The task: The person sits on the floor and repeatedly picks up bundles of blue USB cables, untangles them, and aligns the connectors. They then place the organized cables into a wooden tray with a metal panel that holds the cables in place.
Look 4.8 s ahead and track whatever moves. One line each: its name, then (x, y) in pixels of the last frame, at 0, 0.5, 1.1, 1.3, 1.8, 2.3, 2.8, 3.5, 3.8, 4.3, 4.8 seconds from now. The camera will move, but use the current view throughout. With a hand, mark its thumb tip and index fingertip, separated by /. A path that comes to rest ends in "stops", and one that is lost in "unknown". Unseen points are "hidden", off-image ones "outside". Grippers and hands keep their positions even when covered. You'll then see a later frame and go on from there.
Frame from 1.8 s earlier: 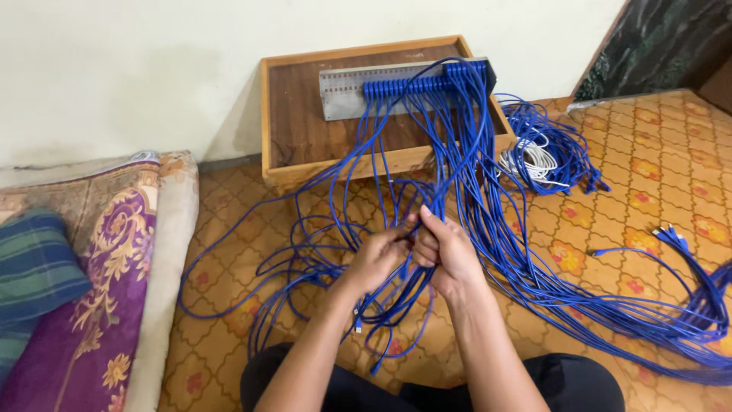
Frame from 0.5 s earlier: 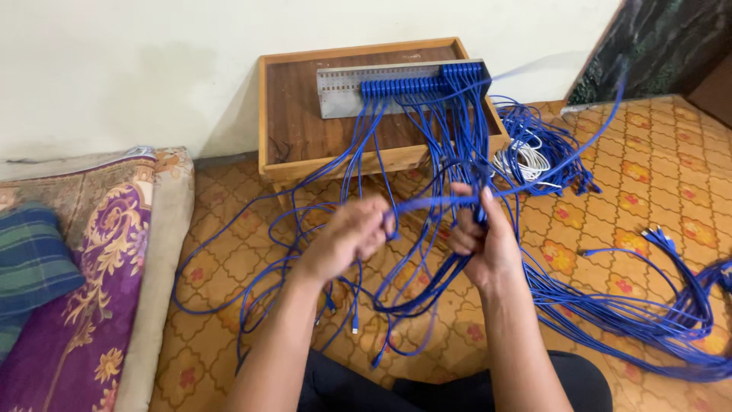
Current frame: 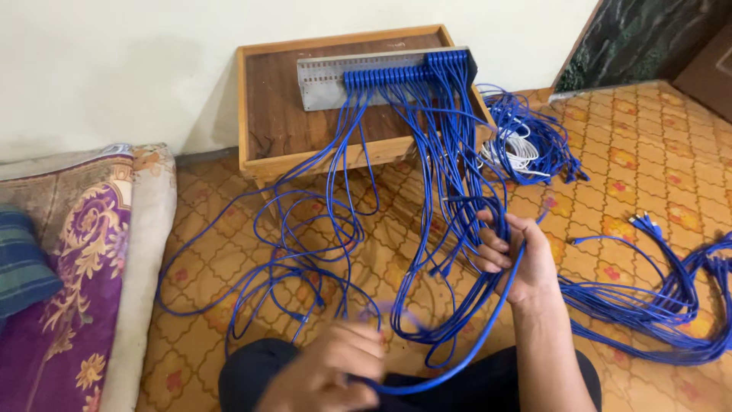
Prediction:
bundle of blue USB cables: (489, 257) (482, 257) (467, 241) (460, 229) (439, 187) (462, 174) (409, 195) (404, 323) (366, 326) (396, 332) (399, 330)
left hand: (370, 402)/(355, 376) (256, 332)/(256, 326) (461, 281)/(449, 240) (483, 259)/(475, 254) (466, 114)/(462, 115) (413, 15)/(412, 37) (350, 72)/(395, 101) (381, 304)/(409, 333) (343, 305)/(372, 335) (377, 317)/(404, 335) (384, 323)/(420, 333)
right hand: (514, 215)/(486, 216) (497, 220)/(496, 238) (479, 169)/(463, 172) (469, 155)/(456, 160) (496, 314)/(413, 248) (462, 253)/(466, 265) (427, 275)/(422, 269) (540, 283)/(520, 292) (671, 307)/(629, 300) (629, 301)/(592, 288) (608, 269)/(582, 271)

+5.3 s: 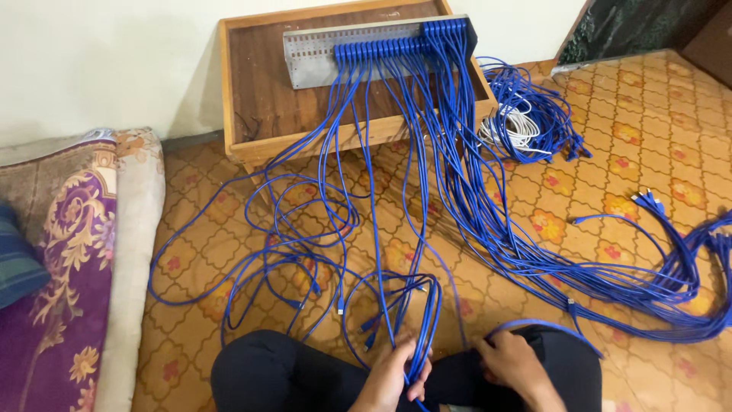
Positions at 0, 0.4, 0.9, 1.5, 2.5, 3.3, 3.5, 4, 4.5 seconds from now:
bundle of blue USB cables: (419, 343) (431, 363) (517, 384) (446, 358) (437, 337) (425, 276) (428, 278) (507, 269) (440, 294)
left hand: (412, 336)/(424, 351) (438, 377)/(450, 386) (411, 339)/(423, 340) (444, 378)/(459, 374) (454, 386)/(454, 387) (415, 212)/(420, 229) (383, 167)/(390, 180) (344, 194)/(360, 206) (446, 315)/(423, 316)
right hand: (478, 337)/(485, 355) (467, 293)/(449, 301) (629, 342)/(620, 330) (433, 257)/(456, 239) (424, 266)/(410, 249) (405, 283)/(409, 289) (438, 346)/(447, 344) (641, 242)/(656, 260) (457, 275)/(471, 274)

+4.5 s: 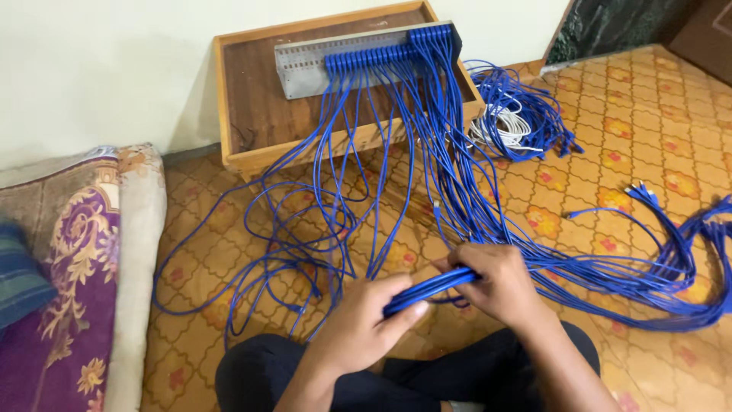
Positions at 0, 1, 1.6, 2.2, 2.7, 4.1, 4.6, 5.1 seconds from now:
bundle of blue USB cables: (429, 288) (470, 341) (361, 293) (271, 308) (320, 361) (414, 357) (446, 321) (471, 276)
left hand: (433, 306)/(412, 308) (419, 303)/(442, 286) (339, 186)/(344, 202) outside outside/(1, 347) (433, 382)/(433, 350) (462, 380)/(456, 370) (421, 333)/(407, 319)
right hand: (446, 270)/(460, 269) (443, 300)/(468, 298) (408, 311)/(418, 280) (435, 297)/(429, 283) (508, 266)/(500, 262) (435, 344)/(415, 301) (414, 201)/(396, 224) (425, 185)/(405, 201)

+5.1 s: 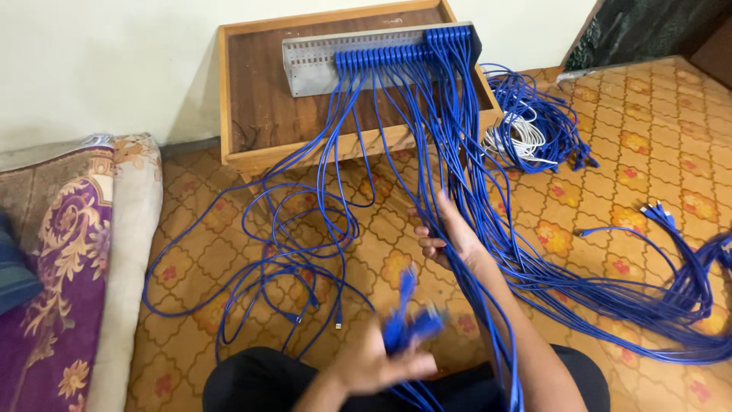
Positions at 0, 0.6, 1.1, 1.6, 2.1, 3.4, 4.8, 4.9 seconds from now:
bundle of blue USB cables: (480, 303) (446, 286) (436, 287) (428, 294) (411, 293) (397, 303) (382, 300) (386, 301)
left hand: (425, 366)/(410, 347) (411, 181)/(402, 194) (425, 166)/(413, 178) (424, 154)/(420, 159) (415, 146)/(421, 146) (412, 261)/(426, 245) (411, 241)/(421, 252) (387, 227)/(396, 241)
right hand: (435, 200)/(413, 214) (424, 210)/(418, 215) (416, 200)/(419, 193) (419, 177)/(421, 182) (422, 171)/(432, 174) (381, 290)/(388, 300) (359, 296)/(373, 296) (365, 290)/(384, 302)

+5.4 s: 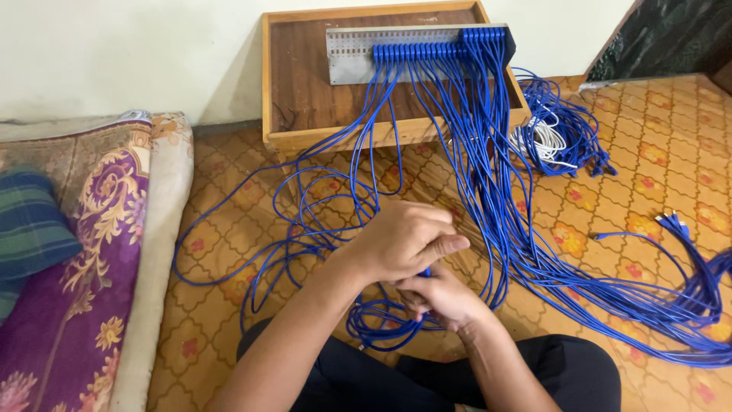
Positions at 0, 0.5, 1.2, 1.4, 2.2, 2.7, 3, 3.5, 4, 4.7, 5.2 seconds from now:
bundle of blue USB cables: (406, 303) (404, 306) (399, 274) (378, 272) (312, 217) (297, 202) (301, 206) (330, 226) (360, 268) (375, 275) (376, 276)
thin dark twist tie: hidden hidden hidden hidden hidden hidden (303, 110) (361, 106) (375, 134) (395, 206) (392, 202)
left hand: (458, 241)/(428, 245) (466, 230)/(464, 229) (400, 253)/(399, 214) (388, 256)/(376, 207) (294, 156)/(301, 174) (282, 160)/(288, 178) (287, 157)/(295, 174) (345, 173)/(338, 197) (388, 207)/(379, 223) (374, 200)/(385, 199) (381, 192)/(382, 185)
right hand: (394, 281)/(402, 285) (394, 277)/(393, 280) (396, 206)/(396, 225) (372, 199)/(380, 211) (308, 131)/(302, 126) (304, 112)/(300, 109) (304, 109)/(305, 104) (374, 107)/(365, 107) (400, 133)/(384, 130) (404, 205)/(405, 193) (402, 209)/(399, 198)

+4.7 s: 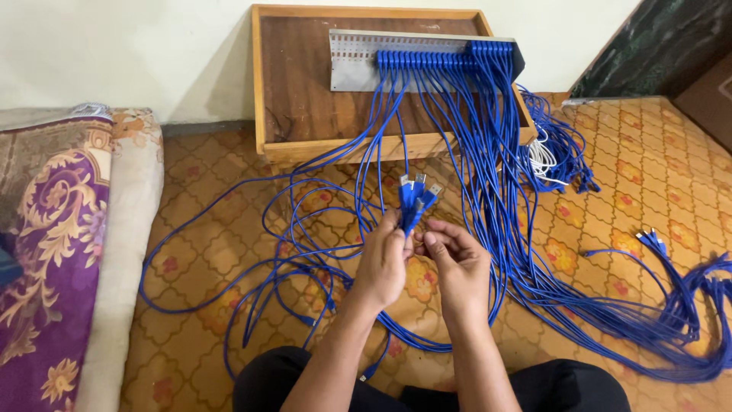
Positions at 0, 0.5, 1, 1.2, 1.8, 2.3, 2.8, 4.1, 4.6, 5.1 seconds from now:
left hand: (398, 230)/(410, 229) (411, 224)/(409, 214) (416, 228)/(417, 215) (408, 223)/(409, 215) (415, 235)/(407, 223) (413, 231)/(395, 214) (415, 229)/(416, 225) (419, 244)/(415, 212) (413, 241)/(413, 238) (405, 247)/(407, 244)
right hand: (430, 236)/(429, 222) (426, 239)/(420, 226) (429, 240)/(420, 240) (438, 241)/(430, 237) (425, 236)/(431, 227) (425, 238)/(437, 233) (428, 236)/(436, 232) (428, 238)/(420, 242) (424, 248)/(425, 243) (412, 245)/(416, 230)

